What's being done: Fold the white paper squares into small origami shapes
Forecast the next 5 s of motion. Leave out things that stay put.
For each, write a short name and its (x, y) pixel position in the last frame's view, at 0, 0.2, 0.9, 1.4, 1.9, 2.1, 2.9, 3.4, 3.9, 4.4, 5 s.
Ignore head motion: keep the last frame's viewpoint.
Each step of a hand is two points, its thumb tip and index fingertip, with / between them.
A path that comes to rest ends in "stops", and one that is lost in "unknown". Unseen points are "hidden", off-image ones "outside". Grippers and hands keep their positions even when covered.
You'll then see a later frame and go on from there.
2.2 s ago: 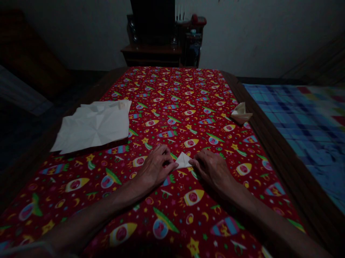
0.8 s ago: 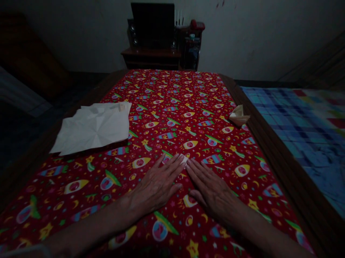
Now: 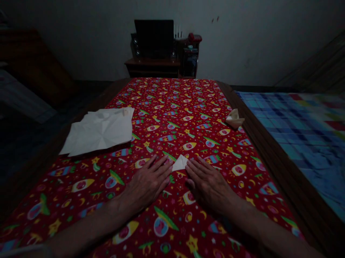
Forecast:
left hand: (168, 180)/(175, 169) (167, 172)/(173, 166) (179, 166)/(179, 151) (176, 162)/(184, 148) (174, 162)/(185, 153) (174, 163)/(185, 153) (173, 163)/(185, 151) (173, 164)/(185, 149) (174, 163)/(183, 153) (175, 168)/(184, 159) (168, 180)/(185, 166)
right hand: (190, 179)/(184, 168) (187, 174)/(184, 169) (188, 165)/(183, 157) (188, 162)/(186, 159) (188, 161)/(184, 155) (189, 161)/(187, 160) (187, 161)/(182, 155) (189, 162)/(181, 154) (190, 163)/(181, 154) (192, 169)/(184, 161) (194, 168)/(185, 164)

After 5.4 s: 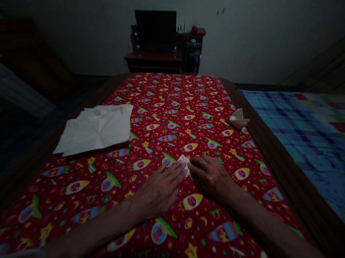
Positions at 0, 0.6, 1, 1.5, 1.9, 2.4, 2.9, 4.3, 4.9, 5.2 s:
small folded white paper: (184, 165) (184, 164) (182, 170) (185, 173) (183, 173) (185, 181) (185, 180) (185, 173) (183, 168) (185, 173)
left hand: (175, 189)/(190, 172) (176, 187)/(191, 174) (183, 173)/(182, 157) (186, 173)/(185, 152) (193, 176)/(190, 182) (194, 181)/(190, 191) (194, 180)/(190, 190) (192, 188)/(186, 201) (189, 177)/(185, 187) (181, 168)/(175, 176)
right hand: (194, 172)/(187, 166) (190, 163)/(191, 164) (187, 166)/(189, 167) (188, 165)/(187, 167) (189, 165)/(188, 163) (195, 172)/(187, 171) (194, 164)/(192, 170) (186, 170)/(189, 175) (188, 169)/(195, 180) (187, 169)/(197, 181)

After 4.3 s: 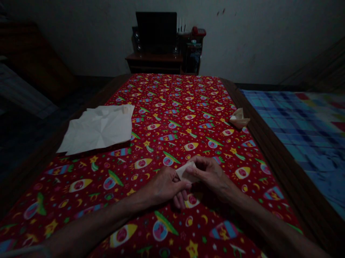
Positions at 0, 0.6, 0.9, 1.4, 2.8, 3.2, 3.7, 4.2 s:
small folded white paper: (186, 172) (184, 167) (185, 171) (184, 176) (182, 165) stops
left hand: (193, 186)/(186, 200) (190, 175)/(186, 185) (182, 167)/(176, 174) (184, 164)/(180, 173) (169, 156)/(171, 157) (171, 167)/(176, 168) (184, 181)/(184, 163) (182, 165)/(185, 160)
right hand: (186, 169)/(189, 174) (189, 168)/(196, 179) (187, 167)/(197, 179) (186, 168)/(187, 174) (198, 166)/(197, 168) (197, 171)/(196, 172) (198, 171)/(197, 173) (195, 172)/(194, 172)

